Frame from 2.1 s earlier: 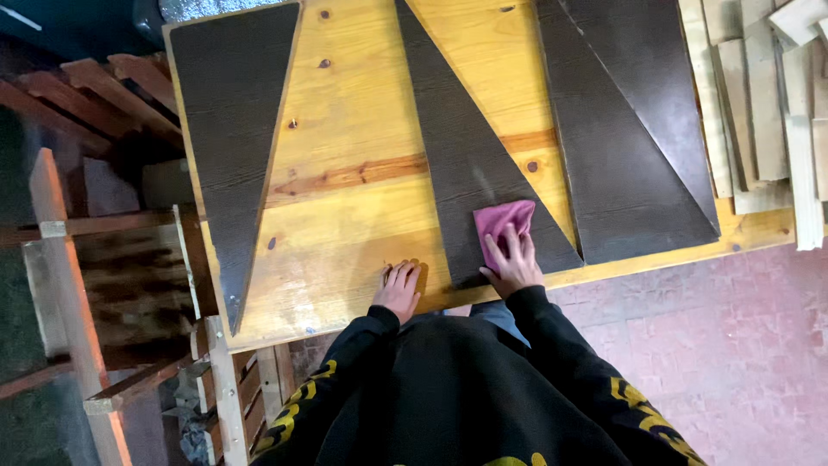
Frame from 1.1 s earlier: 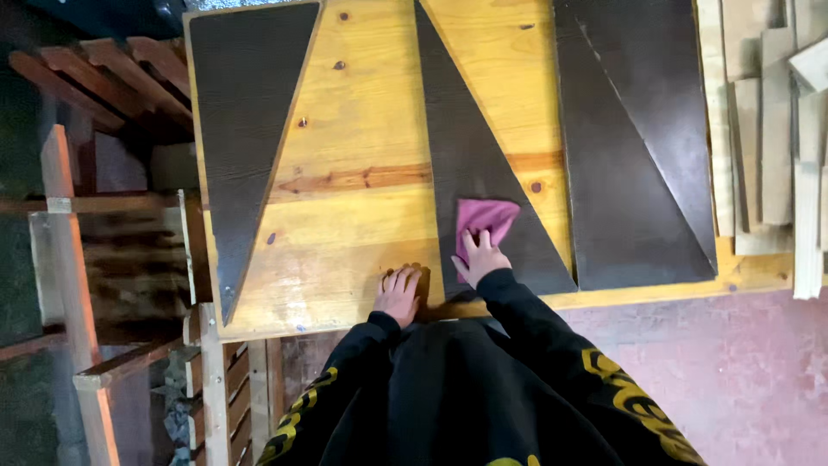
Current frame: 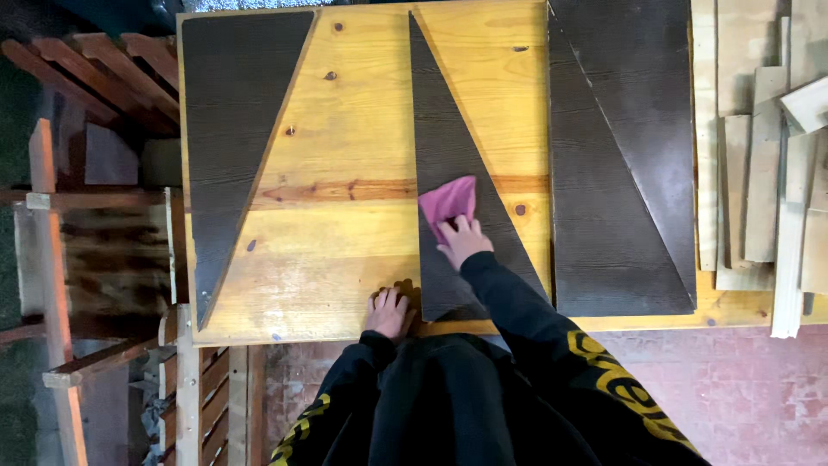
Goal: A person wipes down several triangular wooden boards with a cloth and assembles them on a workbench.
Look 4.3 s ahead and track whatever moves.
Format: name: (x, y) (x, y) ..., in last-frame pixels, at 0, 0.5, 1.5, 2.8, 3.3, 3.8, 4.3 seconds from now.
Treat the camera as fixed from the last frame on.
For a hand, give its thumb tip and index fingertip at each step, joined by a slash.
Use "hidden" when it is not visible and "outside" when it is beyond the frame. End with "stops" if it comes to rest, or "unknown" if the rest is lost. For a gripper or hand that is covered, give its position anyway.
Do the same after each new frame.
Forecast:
pink cloth: (449, 207) (452, 211) (456, 225) (438, 185) (433, 197) (470, 190) (467, 185)
left hand: (417, 309)/(406, 300) (426, 313)/(416, 288) (430, 305)/(416, 287) (403, 301)/(397, 283) stops
right hand: (439, 247)/(440, 225) (466, 249)/(457, 237) (479, 273)/(458, 251) (456, 236)/(436, 208) (446, 249)/(430, 218) (466, 245)/(461, 210) (442, 205)/(455, 191)

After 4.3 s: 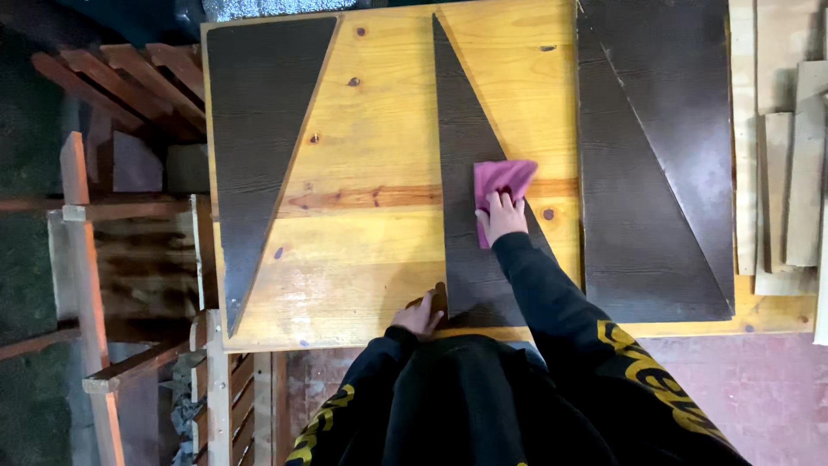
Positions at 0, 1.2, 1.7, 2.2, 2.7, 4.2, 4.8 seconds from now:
pink cloth: (502, 190) (459, 180) (464, 179) (464, 182) (474, 179) (472, 127) (467, 122)
left hand: (440, 315)/(436, 293) (446, 291)/(436, 269) (446, 238)/(437, 220) (438, 219)/(420, 203) (442, 192)/(430, 191) (446, 216)/(430, 184) (451, 213)/(441, 186)
right hand: (476, 212)/(489, 196) (444, 217)/(447, 188) (452, 218)/(452, 187) (450, 220)/(454, 191) (467, 216)/(462, 191) (479, 172)/(465, 141) (468, 169)/(459, 134)

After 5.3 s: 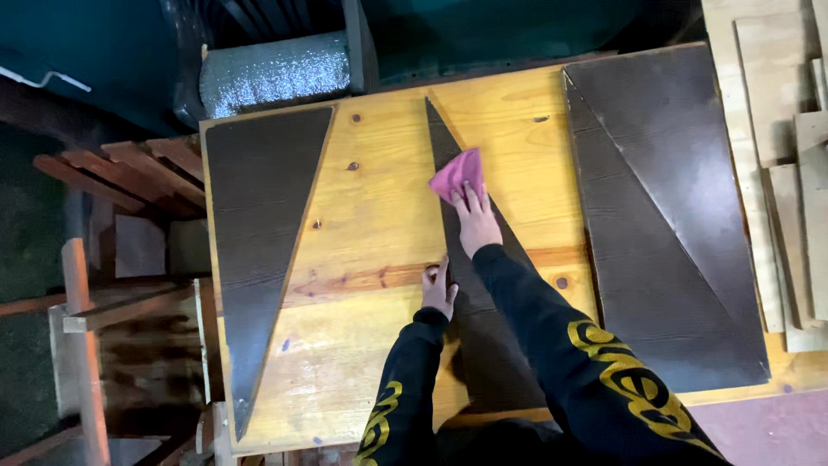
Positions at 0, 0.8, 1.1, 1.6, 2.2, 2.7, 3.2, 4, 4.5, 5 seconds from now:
pink cloth: (459, 176) (458, 187) (449, 154) (440, 145) (447, 123) (434, 105) (438, 106) (450, 350) (459, 389) (391, 398)
left hand: (453, 261)/(439, 264) (453, 268)/(437, 261) (454, 286)/(446, 257) (454, 285)/(447, 254) (457, 284)/(447, 255) (457, 284)/(447, 254) (458, 288)/(448, 256) (447, 341)/(448, 326) (434, 377)/(430, 351) (391, 383)/(363, 348)
right hand: (467, 221)/(453, 191) (460, 230)/(451, 202) (455, 198)/(443, 168) (449, 190)/(436, 162) (456, 167)/(442, 141) (441, 141)/(430, 125) (440, 143)/(431, 120) (474, 365)/(502, 333) (494, 398)/(490, 356) (394, 427)/(418, 359)

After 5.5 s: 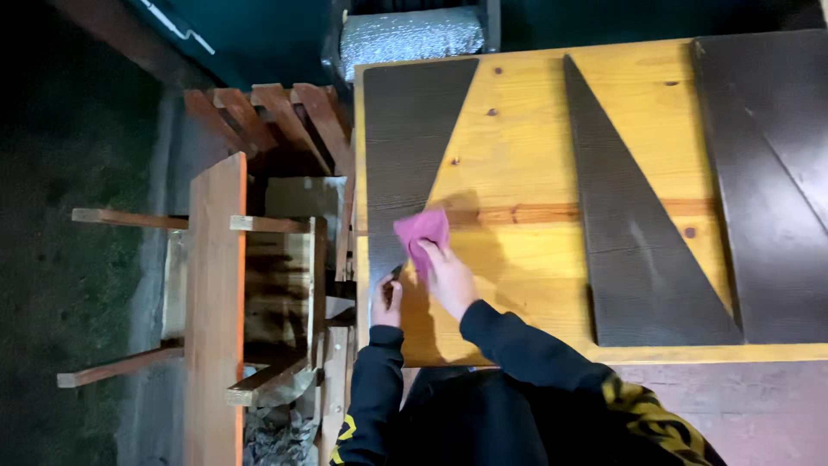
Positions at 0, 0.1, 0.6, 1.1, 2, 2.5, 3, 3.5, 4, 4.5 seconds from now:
pink cloth: (423, 237) (414, 233) (403, 259) (398, 278) (380, 291) (390, 306) (388, 322) (392, 304) (396, 295) (402, 274)
left hand: (397, 280)/(391, 271) (401, 300)/(374, 285) (386, 330)/(371, 321) (381, 341)/(365, 326) (380, 350)/(370, 343) (378, 350)/(368, 345) (375, 353)/(349, 340) (375, 354)/(344, 339) (376, 351)/(347, 339) (377, 350)/(360, 336)
right hand: (429, 267)/(419, 242) (414, 263)/(404, 254) (401, 283)/(389, 272) (401, 304)/(381, 290) (408, 303)/(373, 294) (412, 329)/(382, 314) (408, 353)/(386, 346) (411, 320)/(371, 317) (399, 316)/(374, 305) (400, 300)/(381, 284)

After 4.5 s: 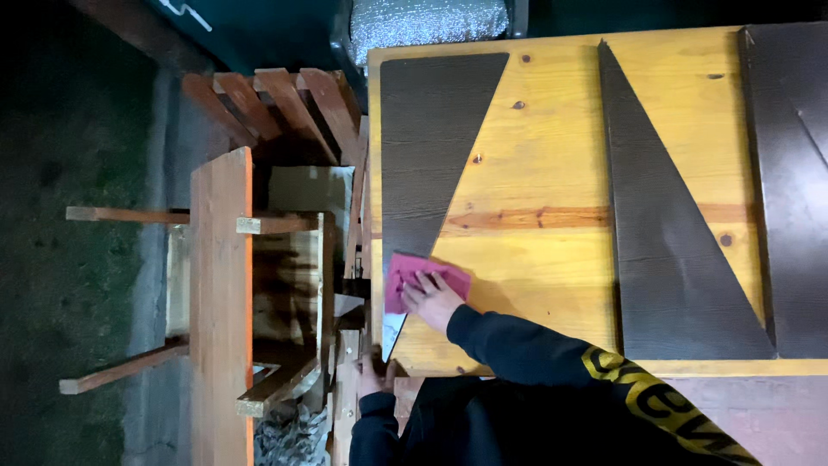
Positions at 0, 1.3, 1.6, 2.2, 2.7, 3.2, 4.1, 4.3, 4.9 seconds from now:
pink cloth: (424, 283) (418, 226) (416, 241) (414, 220) (420, 216) (423, 209) (419, 175) (422, 182) (424, 183)
left hand: (396, 359)/(378, 344) (425, 285)/(369, 263) (422, 281)/(374, 258) (430, 265)/(375, 240) (431, 268)/(380, 237) (432, 263)/(376, 235) (434, 260)/(382, 236) (434, 260)/(383, 237) (435, 258)/(391, 238)
right hand: (422, 311)/(402, 294) (412, 252)/(393, 236) (413, 266)/(393, 251) (408, 244)/(386, 232) (414, 242)/(394, 226) (416, 239)/(394, 220) (406, 207)/(410, 183) (427, 203)/(411, 179) (428, 194)/(409, 186)

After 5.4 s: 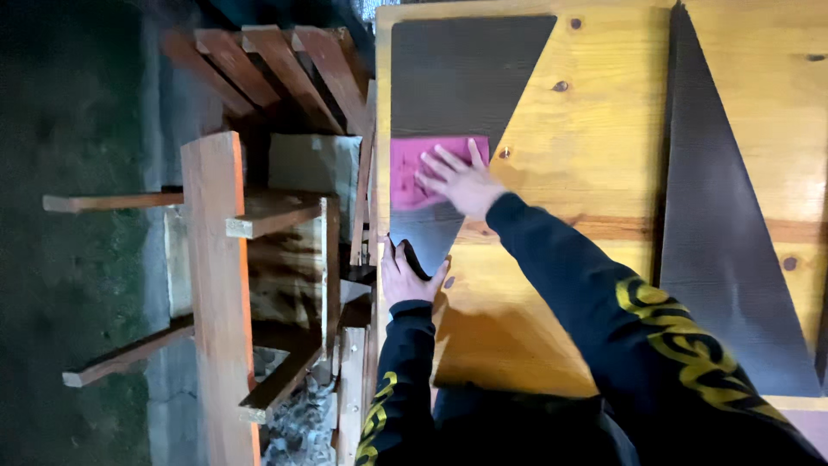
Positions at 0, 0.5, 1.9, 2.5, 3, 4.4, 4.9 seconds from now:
pink cloth: (437, 171) (445, 159) (426, 147) (430, 152) (447, 141) (457, 104) (471, 85)
left hand: (446, 262)/(401, 242) (445, 263)/(400, 242) (442, 266)/(393, 243) (464, 255)/(399, 221) (457, 235)/(422, 202) stops
right hand: (453, 178)/(429, 172) (458, 172)/(430, 165) (435, 163)/(410, 155) (443, 169)/(415, 160) (459, 165)/(431, 146) (476, 132)/(440, 113) (481, 104)/(459, 97)

